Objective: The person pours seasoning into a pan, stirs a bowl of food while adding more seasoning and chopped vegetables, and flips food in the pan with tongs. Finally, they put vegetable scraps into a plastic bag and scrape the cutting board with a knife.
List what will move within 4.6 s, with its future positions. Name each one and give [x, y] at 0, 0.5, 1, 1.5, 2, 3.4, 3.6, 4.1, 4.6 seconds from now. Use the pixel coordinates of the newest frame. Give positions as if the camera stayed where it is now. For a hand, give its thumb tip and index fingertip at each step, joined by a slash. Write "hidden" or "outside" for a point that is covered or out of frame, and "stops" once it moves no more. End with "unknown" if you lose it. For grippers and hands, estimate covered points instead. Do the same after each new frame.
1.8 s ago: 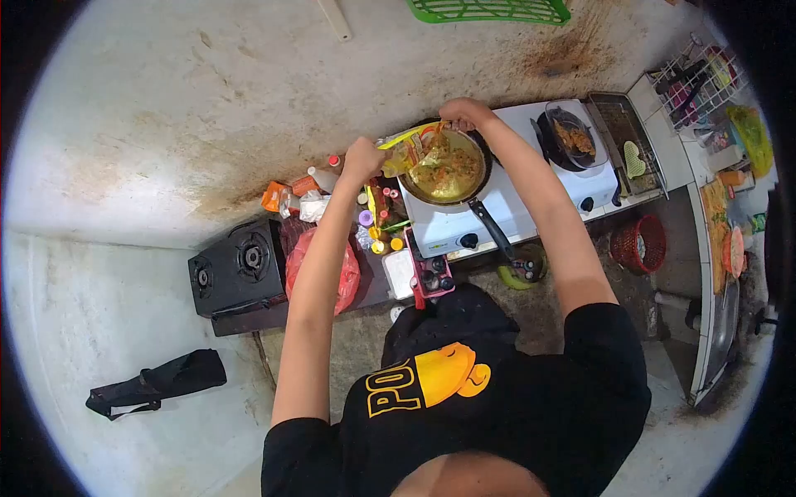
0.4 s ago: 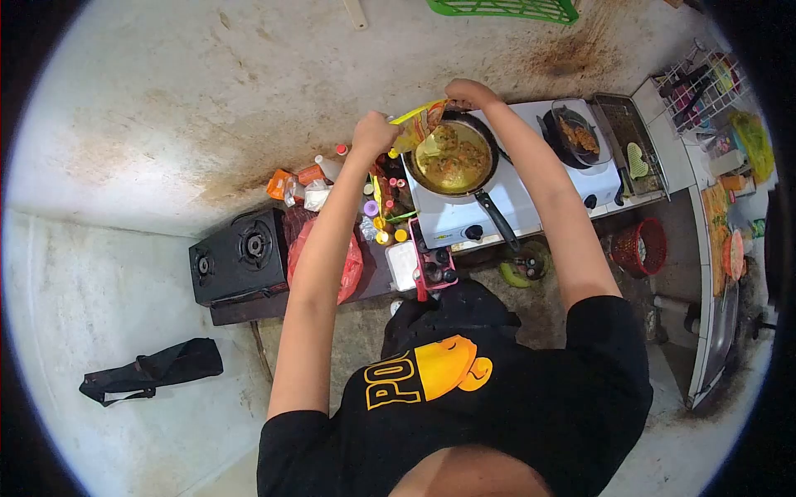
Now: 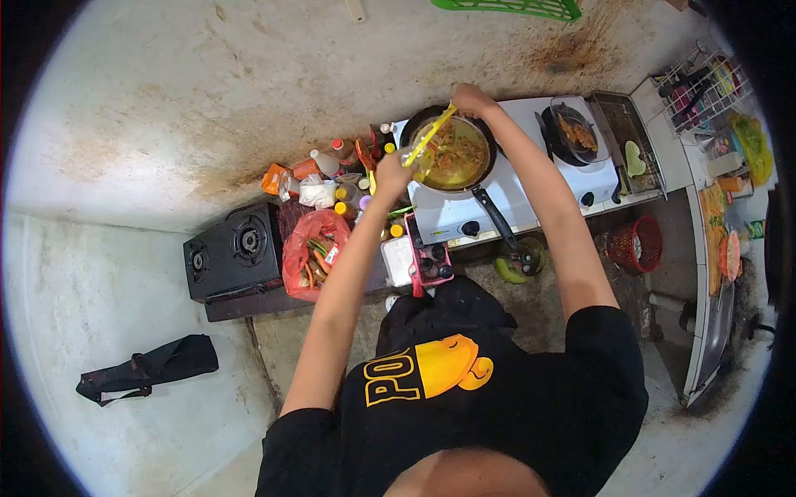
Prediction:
yellow plastic pouch: [429, 140] [424, 166] [359, 235] [352, 218] [361, 227] stops
red seasoning sachet: [332, 253] [332, 253] [332, 253] [332, 253] [332, 253] hidden hidden hidden [335, 288]
left hand: [418, 166]/[410, 151] [416, 216]/[405, 194] [342, 315]/[342, 307] [320, 351]/[323, 346] [319, 335]/[321, 328] [346, 283]/[344, 278] [329, 292]/[326, 286] [333, 314]/[331, 309] [316, 315]/[303, 306]
right hand: [455, 107]/[460, 113] [414, 149]/[423, 152] [349, 230]/[353, 231] [340, 224]/[345, 226] [348, 242]/[356, 241] [339, 270]/[332, 264] [338, 261]/[334, 256] [332, 262]/[330, 262] [334, 287]/[333, 282]

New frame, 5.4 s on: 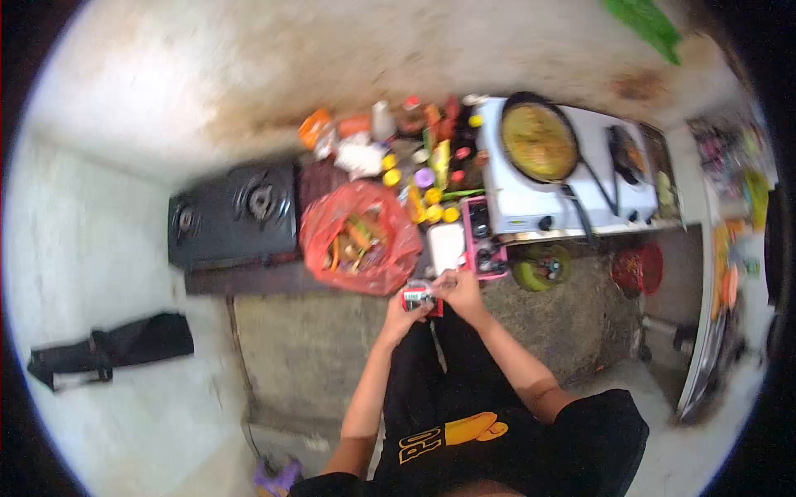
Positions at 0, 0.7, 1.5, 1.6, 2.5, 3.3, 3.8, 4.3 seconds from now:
red seasoning sachet: [419, 301] [638, 375] [698, 279] [709, 263] [724, 239] stops
clear white and pink seasoning sachet: hidden [672, 409] [712, 355] [724, 341] [724, 304] [717, 309] stops
steel kitchen knife: hidden [722, 318] [722, 318] [722, 318] [723, 318] [720, 356] [719, 344] [722, 336]
left hand: [431, 304]/[424, 292] [651, 386]/[648, 381] [709, 286]/[709, 283] [721, 272]/[721, 267] [719, 303]/[717, 302] [714, 307]/[712, 306] stops
right hand: [429, 290]/[433, 288] [666, 406]/[667, 408] [709, 359]/[709, 359] [720, 343]/[720, 344] [728, 319]/[729, 322] [728, 357]/[725, 360] [727, 351]/[724, 354] [729, 348]/[727, 351]

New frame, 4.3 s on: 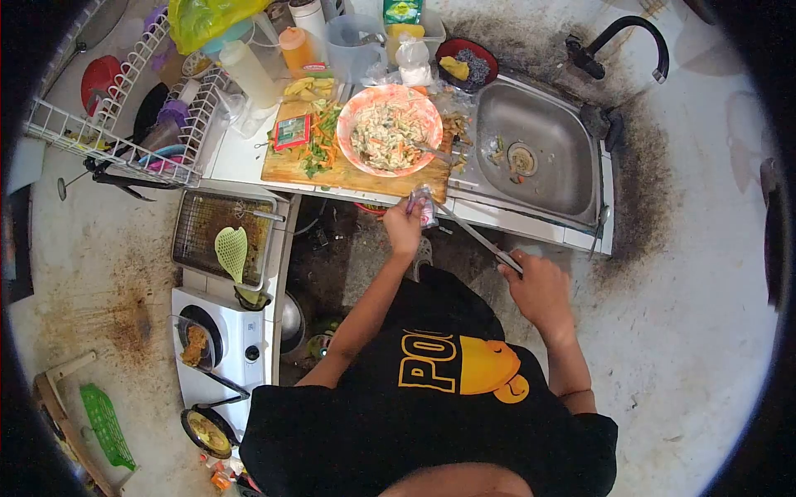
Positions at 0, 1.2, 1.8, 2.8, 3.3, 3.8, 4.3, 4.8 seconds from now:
clear white and pink seasoning sachet: [423, 209] [417, 203] [431, 221] [417, 207] [420, 210] [423, 209] [417, 230] [445, 236]
steel kitchen knife: [479, 236] [488, 239] [480, 237] [476, 227] [469, 224] [457, 229] [464, 247] [504, 266]
left hand: [420, 203]/[418, 202] [414, 195]/[411, 190] [429, 211]/[432, 203] [417, 198]/[414, 200] [418, 204]/[415, 203] [421, 202]/[422, 200] [415, 222]/[414, 217] [449, 228]/[446, 226]
right hand: [507, 268]/[515, 260] [508, 263]/[517, 251] [497, 262]/[510, 257] [517, 257]/[502, 235] [508, 255]/[488, 235] [495, 267]/[477, 243] [493, 280]/[480, 254] [541, 298]/[531, 279]

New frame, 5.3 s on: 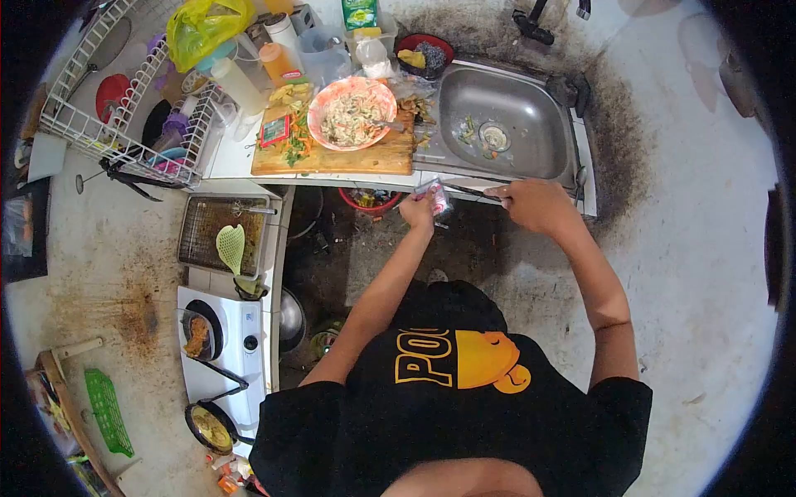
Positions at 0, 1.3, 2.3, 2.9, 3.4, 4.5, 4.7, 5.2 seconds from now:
clear white and pink seasoning sachet: [434, 198] [408, 208] [397, 219] [373, 251] [284, 163] [348, 66] [343, 66] [363, 66]
steel kitchen knife: [478, 193] [462, 119] [437, 173] stops
left hand: [435, 187]/[430, 192] [407, 195]/[410, 193] [398, 206]/[397, 203] [378, 237]/[374, 235] [275, 157]/[281, 157] [328, 72]/[327, 73] [324, 77]/[322, 77] [324, 73]/[325, 70]
right hand: [514, 201]/[496, 193] [489, 155]/[481, 132] [405, 196]/[406, 192] [376, 123]/[368, 120] [279, 99]/[282, 92] [357, 68]/[360, 61] [346, 67]/[351, 61] [368, 66]/[374, 57]

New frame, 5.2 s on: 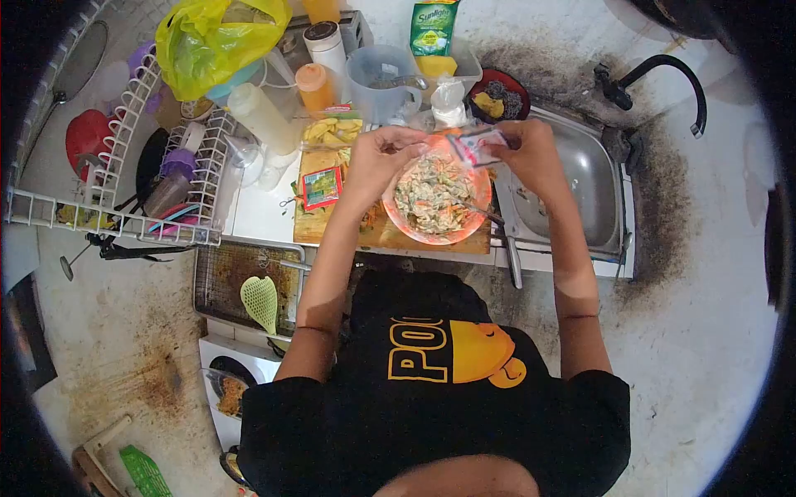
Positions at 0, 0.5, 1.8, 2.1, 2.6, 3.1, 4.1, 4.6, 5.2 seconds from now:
red seasoning sachet: [321, 186] [321, 186] [321, 186] [321, 186] [321, 186] [321, 186] [322, 186] [331, 188] [339, 179]
clear white and pink seasoning sachet: [476, 147] [484, 171] [449, 143] [489, 142] [419, 183] [293, 166] [292, 181] stops
left hand: [425, 150]/[424, 141] [394, 141]/[402, 142] [336, 163]/[352, 167] [340, 169]/[351, 168] [400, 172]/[404, 152] [279, 175]/[279, 167] [335, 195]/[301, 173] [333, 203]/[325, 191] [310, 184]/[304, 166]
right hand: [486, 151]/[490, 135] [496, 174]/[501, 162] [463, 146]/[467, 135] [493, 145]/[488, 140] [431, 172]/[416, 169] [466, 167]/[445, 159] [539, 192]/[528, 204] [487, 188]/[483, 187] [348, 173]/[349, 161]

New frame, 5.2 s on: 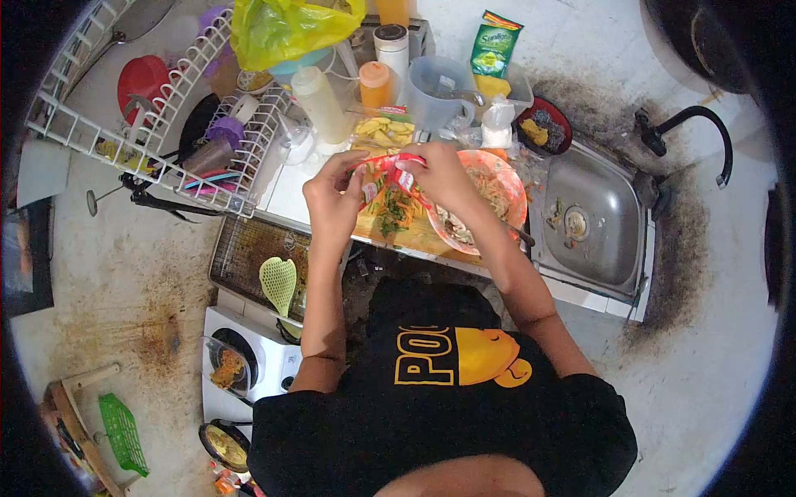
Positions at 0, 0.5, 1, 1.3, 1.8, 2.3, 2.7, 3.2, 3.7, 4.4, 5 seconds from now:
red seasoning sachet: [391, 173] [411, 199] [414, 172] [417, 177] [460, 197] [478, 212] [483, 209] [509, 177] [496, 160] [496, 160] [488, 166]
left hand: [365, 171]/[363, 153] [408, 177]/[403, 182] [398, 148]/[401, 151] [394, 145]/[394, 158] [447, 154]/[441, 166] [469, 166]/[461, 173] [477, 172]/[474, 174] [483, 173]/[479, 186] [475, 161]/[472, 157] [473, 163]/[468, 157] [475, 147]/[463, 149]
right hand: [401, 168]/[404, 157] [410, 160]/[413, 160] [418, 136]/[420, 134] [406, 148]/[411, 140] [458, 191]/[456, 181] [479, 204]/[477, 203] [479, 215]/[495, 182] [508, 181]/[515, 172] [500, 165]/[496, 164] stops

